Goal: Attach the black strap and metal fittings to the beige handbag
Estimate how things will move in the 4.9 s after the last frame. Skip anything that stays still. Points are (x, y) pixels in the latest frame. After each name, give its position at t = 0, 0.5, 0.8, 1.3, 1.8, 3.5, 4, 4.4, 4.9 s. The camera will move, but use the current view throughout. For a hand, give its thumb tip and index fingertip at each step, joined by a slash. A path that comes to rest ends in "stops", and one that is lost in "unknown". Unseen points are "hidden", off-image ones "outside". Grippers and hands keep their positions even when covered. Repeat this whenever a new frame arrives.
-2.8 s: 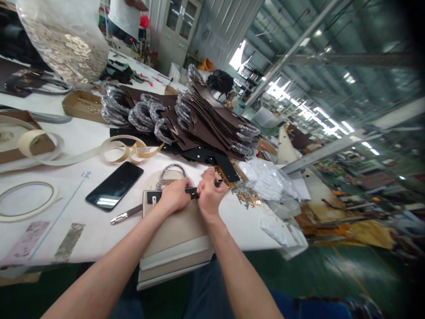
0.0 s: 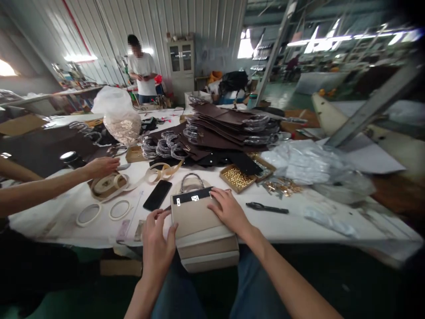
long beige tape strip: (161, 171) (161, 171) (161, 171) (161, 171) (161, 171) hidden hidden hidden (185, 216)
left hand: (173, 220)/(171, 210) (180, 231)/(184, 220) (179, 234)/(183, 221) (178, 235)/(180, 222) (148, 242)/(152, 238) unknown

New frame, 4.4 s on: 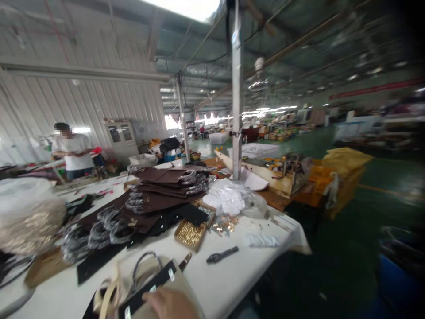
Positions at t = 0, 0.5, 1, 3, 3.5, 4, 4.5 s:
long beige tape strip: hidden outside outside (176, 256) (187, 251) (201, 242) (195, 273)
right hand: (151, 318)/(143, 289) outside (158, 293)/(159, 294) (181, 269)/(175, 257) (184, 243)/(186, 241) (207, 232)/(207, 230) (188, 267)/(191, 274)

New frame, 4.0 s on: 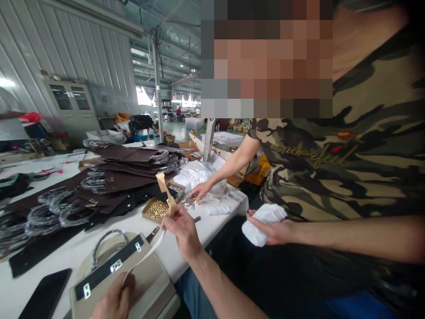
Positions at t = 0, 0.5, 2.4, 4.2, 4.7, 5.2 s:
long beige tape strip: (163, 226) (155, 257) (160, 271) hidden (131, 275) (113, 293)
left hand: (128, 282)/(133, 285) (119, 295)/(129, 289) outside/(125, 308) unknown
right hand: (166, 219)/(167, 216) (140, 258)/(145, 263) (162, 256)/(154, 255) unknown

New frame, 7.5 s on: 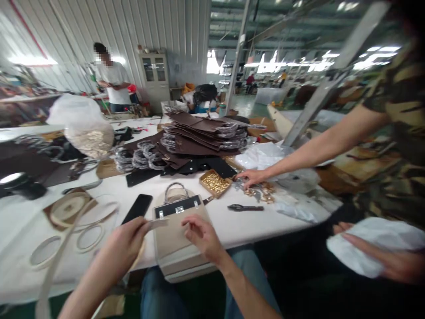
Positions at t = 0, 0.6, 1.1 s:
long beige tape strip: (157, 224) (175, 226) (174, 214)
left hand: (150, 226)/(147, 234) (169, 219)/(167, 229) (171, 209)/(165, 219)
right hand: (183, 233)/(180, 226) (181, 216)/(183, 216) (182, 208)/(180, 209)

